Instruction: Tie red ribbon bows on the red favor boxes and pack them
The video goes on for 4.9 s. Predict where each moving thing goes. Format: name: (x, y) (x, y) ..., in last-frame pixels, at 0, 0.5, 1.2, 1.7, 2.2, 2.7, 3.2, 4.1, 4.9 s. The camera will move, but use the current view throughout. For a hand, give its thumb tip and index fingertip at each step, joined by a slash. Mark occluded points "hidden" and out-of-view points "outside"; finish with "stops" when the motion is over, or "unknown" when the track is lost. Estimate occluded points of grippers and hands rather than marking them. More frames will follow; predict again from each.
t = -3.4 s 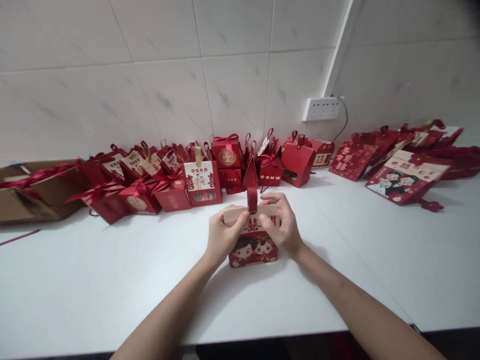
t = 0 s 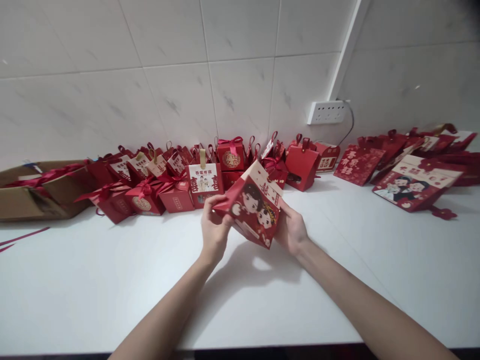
red favor box with cartoon wedding couple: (253, 207) (277, 231) (259, 217) (251, 207) (282, 224) (259, 243) (258, 250) stops
left hand: (232, 216)/(225, 199) (277, 272)/(257, 215) (264, 257)/(246, 209) (207, 212)/(225, 202) (222, 228)/(245, 204) (245, 212)/(243, 217) (253, 221)/(253, 230) (257, 226)/(253, 225) (258, 223)/(255, 226)
right hand: (276, 197)/(265, 194) (281, 196)/(272, 194) (274, 199)/(263, 198) (286, 194)/(267, 193) (302, 186)/(293, 192) (271, 216)/(270, 200) (263, 233)/(256, 220) (265, 226)/(267, 224) (262, 226)/(265, 222)

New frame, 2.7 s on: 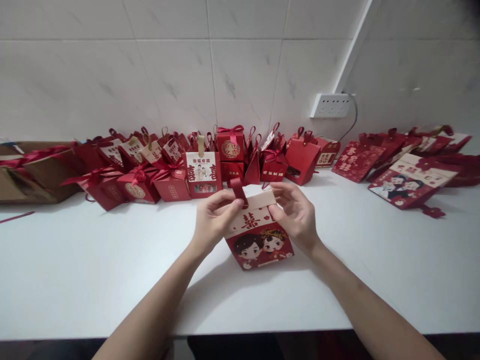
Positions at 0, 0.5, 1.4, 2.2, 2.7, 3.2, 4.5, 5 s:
red favor box with cartoon wedding couple: (257, 233) (256, 240) (256, 243) (255, 242) (255, 241) (255, 241) (249, 229) (270, 200)
left hand: (244, 202)/(241, 206) (252, 211)/(252, 220) (256, 217)/(252, 215) (257, 214)/(253, 216) (252, 209)/(253, 212) (252, 210)/(252, 214) (238, 198)/(238, 195) (262, 232)/(246, 191)
right hand: (271, 207)/(270, 190) (261, 224)/(256, 209) (264, 217)/(266, 214) (261, 216)/(264, 212) (261, 214)/(265, 210) (259, 213)/(263, 210) (261, 212)/(261, 192) (268, 192)/(264, 197)

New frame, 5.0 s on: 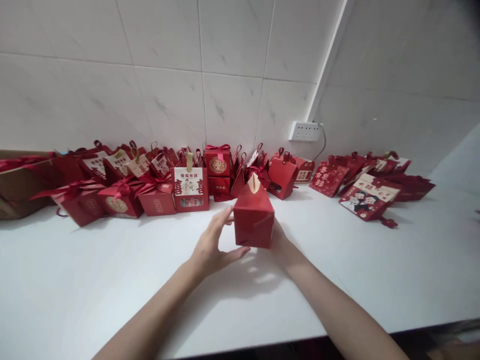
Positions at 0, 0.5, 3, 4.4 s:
red favor box with cartoon wedding couple: (253, 214) hidden (235, 213) (229, 215)

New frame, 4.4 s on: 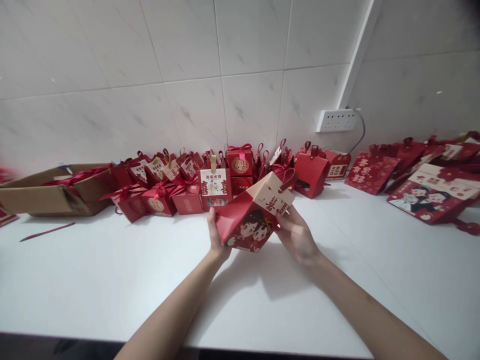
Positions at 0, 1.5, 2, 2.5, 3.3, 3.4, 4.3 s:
red favor box with cartoon wedding couple: (253, 214) (284, 239) (256, 214) (263, 224) (259, 215) stops
right hand: (275, 211)/(274, 198) (293, 204)/(278, 198) (281, 212)/(276, 199) (286, 208)/(282, 198) (274, 205)/(266, 201) (272, 207)/(265, 202) (282, 202)/(273, 225)

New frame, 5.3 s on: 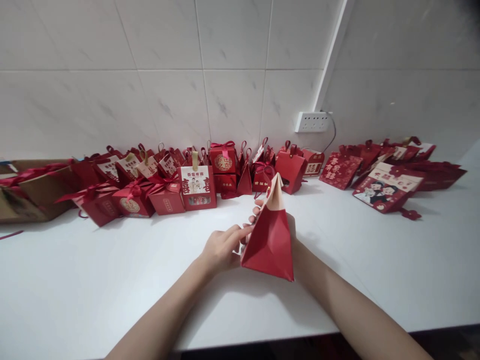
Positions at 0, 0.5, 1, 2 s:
red favor box with cartoon wedding couple: (270, 238) (235, 211) (236, 210) (249, 219)
left hand: (254, 250)/(249, 239) (219, 203)/(235, 216) (217, 202)/(232, 212) (216, 209)/(233, 212)
right hand: (267, 207)/(259, 208) (259, 201)/(250, 210) (257, 199)/(260, 222) (269, 200)/(268, 211)

